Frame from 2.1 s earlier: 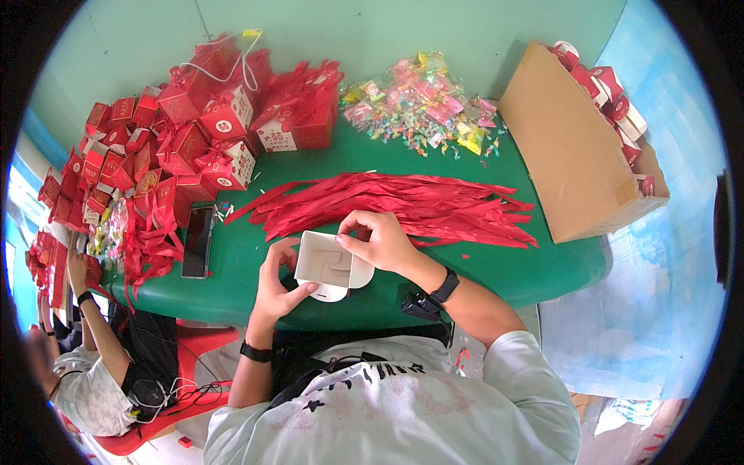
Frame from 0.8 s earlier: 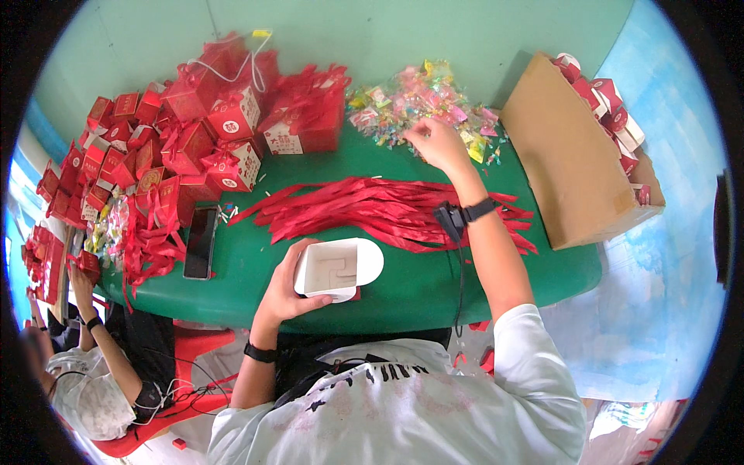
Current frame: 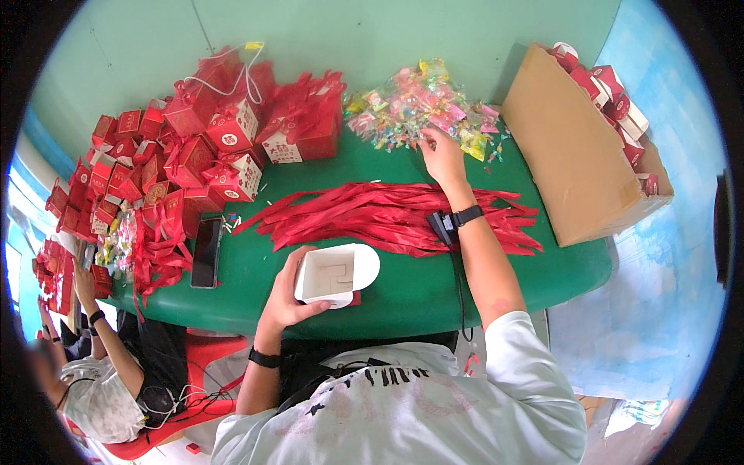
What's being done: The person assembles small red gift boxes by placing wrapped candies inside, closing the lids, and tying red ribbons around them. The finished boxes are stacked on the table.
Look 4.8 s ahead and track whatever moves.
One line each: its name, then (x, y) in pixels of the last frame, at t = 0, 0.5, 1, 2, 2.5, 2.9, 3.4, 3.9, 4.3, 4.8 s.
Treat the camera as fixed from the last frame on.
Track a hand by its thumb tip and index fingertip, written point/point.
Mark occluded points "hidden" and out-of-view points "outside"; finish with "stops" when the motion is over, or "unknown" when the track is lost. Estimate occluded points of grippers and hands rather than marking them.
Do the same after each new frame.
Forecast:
small pink wrapped candy: (422, 141) (389, 152) (323, 277) stops
small orange wrapped candy: hidden hidden hidden (378, 160) (324, 285) stops
bunch of small colorful candies: hidden hidden hidden hidden hidden (416, 155) (340, 189) (339, 279) stops
right hand: (421, 140)/(424, 132) (390, 138)/(383, 144) (378, 155)/(375, 159) (374, 150)/(369, 150) (403, 153)/(406, 146) (414, 158)/(421, 153) (350, 182)/(348, 191) (337, 247)/(333, 243) (424, 132)/(424, 133) (438, 152)/(447, 147)

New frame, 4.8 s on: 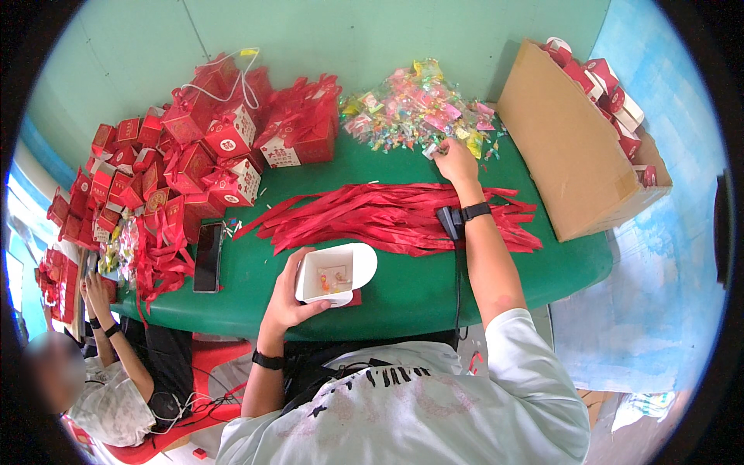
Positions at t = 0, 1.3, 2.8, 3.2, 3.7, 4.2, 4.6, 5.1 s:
white wrapped candy: (430, 150) (428, 152) (329, 276) (329, 276) (329, 276) hidden hidden hidden
small pastel wrapped candy: hidden hidden hidden (415, 160) (411, 139) (344, 254) hidden hidden
right hand: (434, 152)/(443, 147) (425, 157)/(425, 146) (395, 144)/(394, 138) (412, 165)/(416, 161) (406, 146)/(410, 139) (353, 255)/(343, 249) (457, 143)/(467, 129) (456, 153)/(471, 138)

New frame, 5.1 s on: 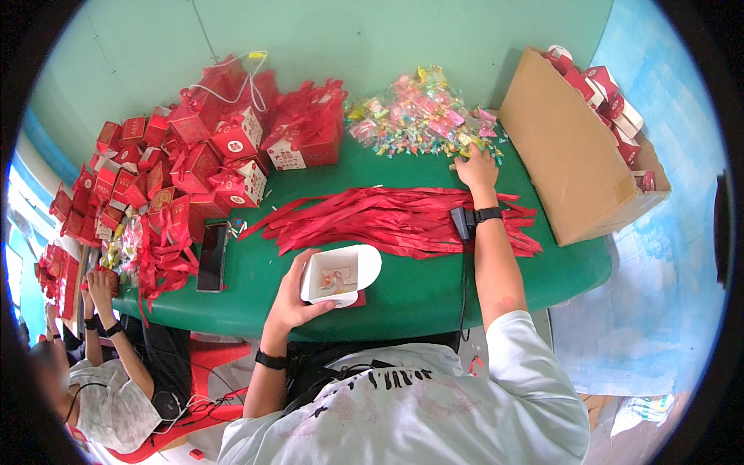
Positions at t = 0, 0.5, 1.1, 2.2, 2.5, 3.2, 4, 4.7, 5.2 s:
yellow candy packet: (467, 149) (470, 146) (479, 136) (338, 274) stops
small green-yellow wrapped candy: (458, 166) (458, 166) (458, 166) (458, 166) (458, 166) (458, 166) (455, 167) (362, 194) (341, 260)
left hand: (336, 305)/(317, 250) (335, 305)/(317, 250) (335, 304)/(317, 250) (335, 305)/(316, 251) (335, 306)/(316, 251) (336, 304)/(298, 245) (332, 295)/(306, 243) stops
right hand: (458, 159)/(472, 144) (470, 151)/(482, 142) (488, 132)/(497, 127) (336, 262)/(324, 248) (339, 214)/(336, 211) (338, 256)/(327, 237) (452, 165)/(463, 152) (366, 200)/(356, 188) (343, 242)/(338, 234)

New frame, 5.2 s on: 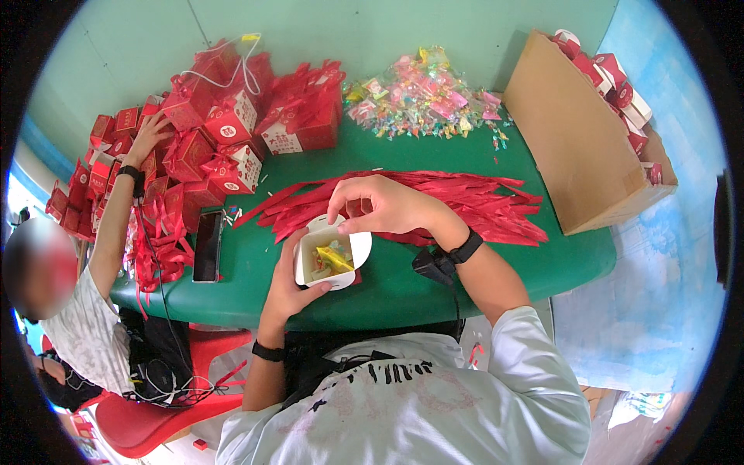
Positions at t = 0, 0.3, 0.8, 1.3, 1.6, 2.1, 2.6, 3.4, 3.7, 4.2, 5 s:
red ribbon: hidden hidden hidden hidden hidden hidden hidden (433, 110) (406, 139) (412, 149) (349, 226)
left hand: (332, 286)/(305, 230) (313, 279)/(287, 224) (278, 278)/(261, 235) (313, 291)/(306, 255) (324, 299)/(313, 258) (308, 272)/(300, 258) (324, 284)/(311, 256) (325, 286)/(309, 259) (325, 283)/(309, 256) (324, 282)/(308, 255) (358, 254)/(342, 225)
right hand: (342, 229)/(336, 221) (364, 216)/(350, 203) (334, 255)/(329, 223) (337, 259)/(317, 221) (335, 259)/(313, 218) (329, 257)/(310, 242) (355, 177)/(352, 169) (446, 109)/(440, 91) (416, 127)/(411, 114) (386, 134)/(383, 152) (363, 176)/(359, 193)

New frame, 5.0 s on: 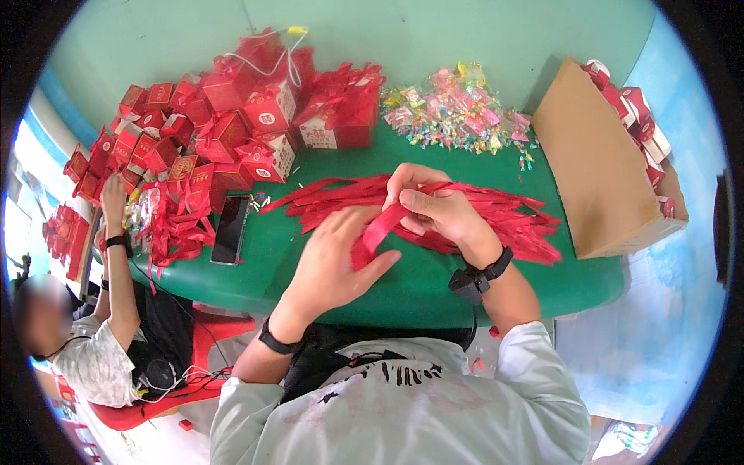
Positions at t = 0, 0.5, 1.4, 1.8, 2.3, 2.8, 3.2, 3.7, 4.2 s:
red ribbon: (384, 224) (446, 150) (402, 186) (387, 207) (374, 232) (375, 234) (367, 238) (367, 239) (359, 245)
left hand: (388, 252)/(375, 223) (320, 213)/(323, 227) (363, 253)/(337, 208) (353, 282)/(334, 214) (328, 260)/(323, 252) (339, 259)/(336, 246) stops
right hand: (404, 178)/(397, 194) (489, 120)/(473, 124) (403, 159)/(407, 185) (385, 183)/(387, 194) (377, 219)/(387, 222) (378, 220)/(387, 222) (367, 227)/(373, 231) (355, 223)/(353, 218) (360, 246)/(365, 239)

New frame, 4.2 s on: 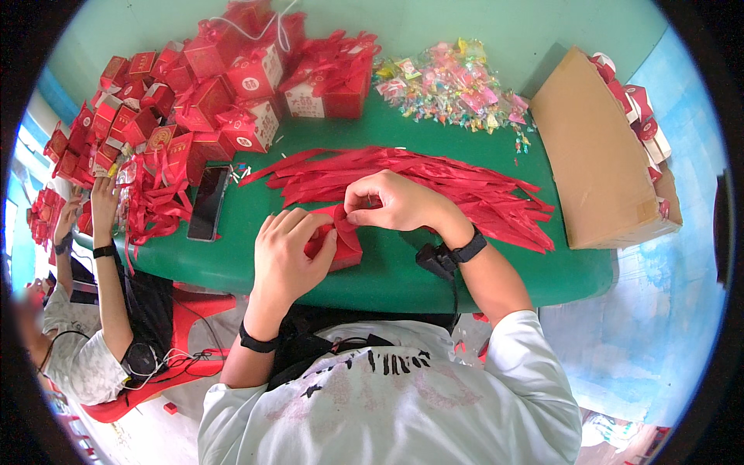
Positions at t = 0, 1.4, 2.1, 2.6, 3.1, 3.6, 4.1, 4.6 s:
red ribbon: (348, 221) (319, 223) (310, 224) (314, 226) (312, 226) (294, 241) (378, 215) (370, 215)
left hand: (329, 231)/(327, 223) (307, 215)/(305, 211) (330, 252)/(310, 222) (323, 253)/(309, 227) (304, 231)/(303, 215) (271, 241)/(271, 220) (296, 229)/(291, 222) (303, 231)/(296, 237)
right hand: (349, 222)/(353, 215) (330, 235)/(328, 226) (327, 232)/(332, 229) (333, 239)/(340, 234) (327, 243)/(331, 232) (334, 221)/(334, 212) (370, 198)/(368, 196) (361, 190)/(365, 207)

